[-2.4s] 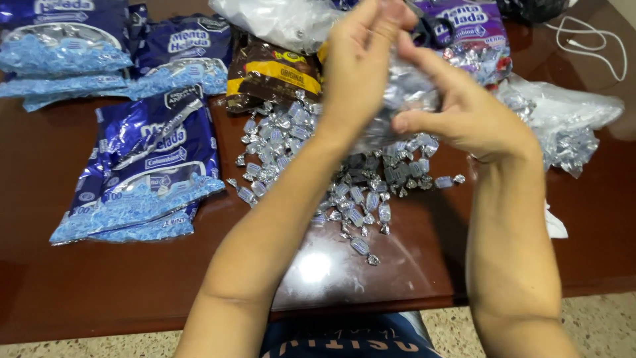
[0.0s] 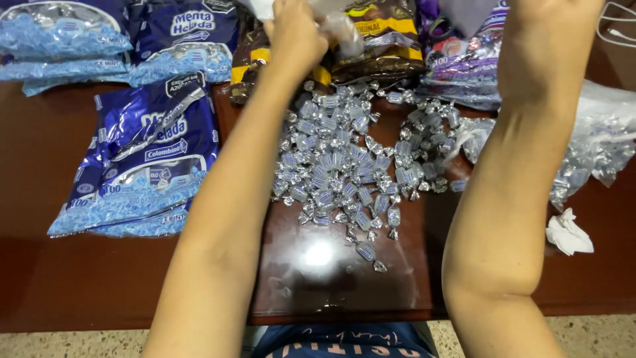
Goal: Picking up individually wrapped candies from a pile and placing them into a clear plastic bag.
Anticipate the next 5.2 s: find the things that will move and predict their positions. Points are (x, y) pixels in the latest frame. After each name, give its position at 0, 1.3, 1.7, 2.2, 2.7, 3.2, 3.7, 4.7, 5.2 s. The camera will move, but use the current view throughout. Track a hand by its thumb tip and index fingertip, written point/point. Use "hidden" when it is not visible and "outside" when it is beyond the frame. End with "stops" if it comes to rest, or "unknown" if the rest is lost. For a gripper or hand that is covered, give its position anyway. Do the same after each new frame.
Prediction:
open clear plastic bag: (472, 15) (442, 30) (391, 72) (381, 77) (407, 22) (396, 31) (388, 26) (329, 63) (337, 66)
silver-blue wrapped candy: hidden hidden hidden hidden hidden hidden hidden (368, 94) (406, 45)
left hand: (327, 35)/(324, 26) (330, 26)/outside (397, 23)/outside (393, 7)/outside outside/(374, 1) (359, 17)/outside (341, 23)/outside (291, 26)/(338, 15) (316, 51)/(343, 31)
right hand: (465, 8)/outside outside (400, 22)/outside (389, 31)/(405, 19) (433, 9)/outside (417, 13)/(452, 9) (420, 56)/(381, 42) (363, 108)/(357, 89) (422, 31)/(414, 23)

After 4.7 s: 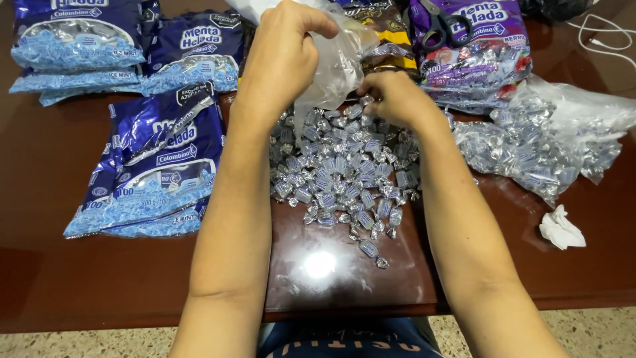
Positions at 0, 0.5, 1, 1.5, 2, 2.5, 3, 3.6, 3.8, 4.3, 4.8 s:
open clear plastic bag: (331, 72) (337, 75) (357, 74) (366, 80) (349, 82) (355, 90) (375, 90) (366, 86) (351, 82) stops
silver-blue wrapped candy: (366, 101) (400, 55) hidden hidden hidden hidden hidden hidden hidden hidden hidden
silver-blue wrapped candy: hidden hidden hidden hidden (411, 61) (391, 26) hidden hidden hidden hidden hidden
silver-blue wrapped candy: hidden hidden hidden hidden hidden hidden hidden hidden (358, 115) (412, 23) hidden
left hand: (296, 39)/(338, 29) (318, 62)/(342, 43) (346, 75)/(358, 25) (356, 82)/(377, 41) (345, 80)/(360, 37) (364, 85)/(379, 47) (357, 68)/(376, 25) (353, 67)/(367, 21) (357, 64)/(370, 24) (351, 68)/(362, 27) (355, 68)/(366, 23)
right hand: (362, 114)/(355, 97) (414, 42)/(406, 35) (405, 44)/(393, 37) (398, 117)/(391, 106) (436, 62)/(423, 41) (395, 35)/(399, 20) (388, 43)/(387, 23) (365, 119)/(366, 101) (362, 126)/(365, 106) (407, 34)/(410, 28) (390, 87)/(392, 82)

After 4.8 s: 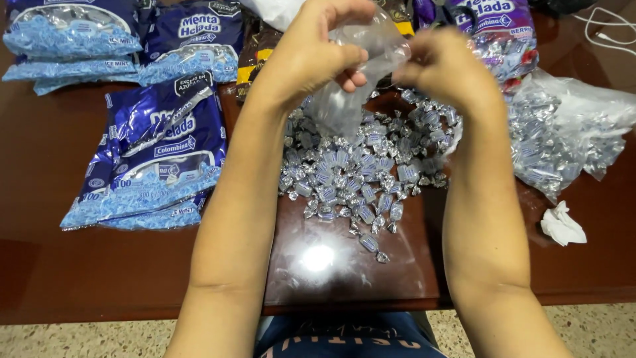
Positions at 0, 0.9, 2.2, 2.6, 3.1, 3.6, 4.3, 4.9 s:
left hand: (360, 58)/(371, 12) (360, 57)/(371, 9) (351, 53)/(360, 3) (362, 55)/(370, 3) (351, 47)/(353, 1) (365, 59)/(370, 1) (347, 46)/outside (355, 53)/(362, 3)
right hand: (394, 79)/(396, 74) (440, 15)/(434, 10) (405, 57)/(404, 55) (384, 22)/(383, 11) (383, 125)/(377, 118) (378, 23)/(381, 11) (366, 119)/(361, 103) (398, 1)/(397, 2)

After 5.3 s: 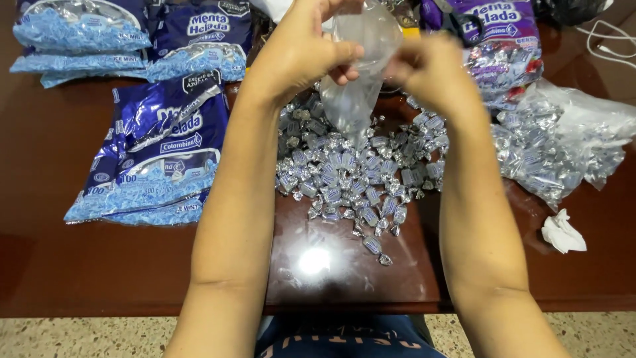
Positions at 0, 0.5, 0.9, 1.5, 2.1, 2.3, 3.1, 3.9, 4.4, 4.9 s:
silver-blue wrapped candy: hidden hidden hidden hidden (377, 115) (393, 84) (430, 25) (409, 34) hidden hidden
left hand: (361, 50)/(367, 2) (355, 45)/outside (356, 45)/outside (366, 53)/(372, 5) (357, 33)/outside (352, 40)/outside (377, 62)/(383, 7) (378, 65)/(389, 10) (362, 57)/outside (366, 58)/(373, 4)
right hand: (393, 73)/(386, 76) (368, 133)/(361, 116) (404, 80)/(396, 79) (425, 46)/(420, 38) (380, 121)/(380, 115) (408, 84)/(406, 77) (410, 28)/(427, 10) (394, 40)/(401, 14) (387, 142)/(379, 121) (421, 23)/(426, 21)

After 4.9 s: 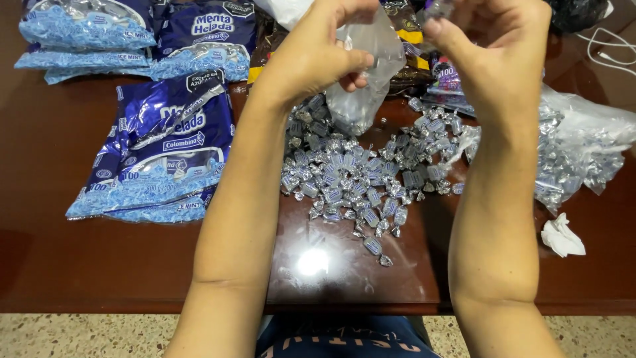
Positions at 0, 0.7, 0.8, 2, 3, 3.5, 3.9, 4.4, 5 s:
open clear plastic bag: (364, 70) (343, 59) (340, 60) (356, 67) (359, 67) (354, 67) (343, 60) (364, 73) (308, 51)
silver-blue wrapped candy: hidden hidden hidden hidden hidden hidden (359, 119) (391, 11) hidden
left hand: (369, 61)/(376, 7) (349, 29)/outside (348, 25)/outside (361, 51)/(368, 6) (366, 51)/(379, 3) (356, 39)/(358, 6) (347, 22)/outside (376, 46)/(384, 3) outside
right hand: (423, 27)/(429, 25) (353, 127)/(352, 107) (353, 130)/(351, 112) (405, 42)/(398, 46) (438, 31)/(440, 12) (395, 78)/(386, 71) (370, 126)/(363, 123) (400, 23)/(401, 9) (311, 130)/(309, 113)

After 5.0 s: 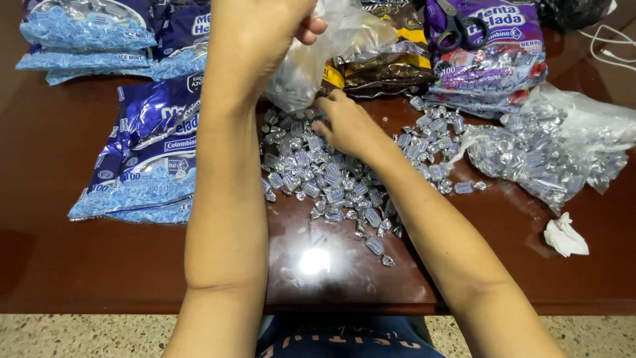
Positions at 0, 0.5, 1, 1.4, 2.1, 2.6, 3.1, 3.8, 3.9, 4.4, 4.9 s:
open clear plastic bag: (310, 52) (314, 53) (342, 61) (355, 78) (340, 76) (346, 80) (348, 84) (312, 63) (312, 60) (339, 69) (347, 85)
left hand: outside outside (347, 17)/outside (373, 61)/(378, 4) (351, 41)/outside (355, 65)/(360, 8) (361, 69)/(368, 8) (327, 13)/(329, 8) (325, 13)/(326, 10) (333, 15)/(332, 15) (342, 51)/(356, 51)
right hand: (312, 130)/(310, 113) (321, 134)/(319, 129) (392, 119)/(371, 112) (404, 29)/(409, 20) (362, 155)/(348, 124) (388, 44)/(384, 39) (383, 46)/(385, 28) (320, 138)/(309, 123) (319, 141)/(303, 127) (375, 127)/(356, 115) (422, 36)/(418, 26)

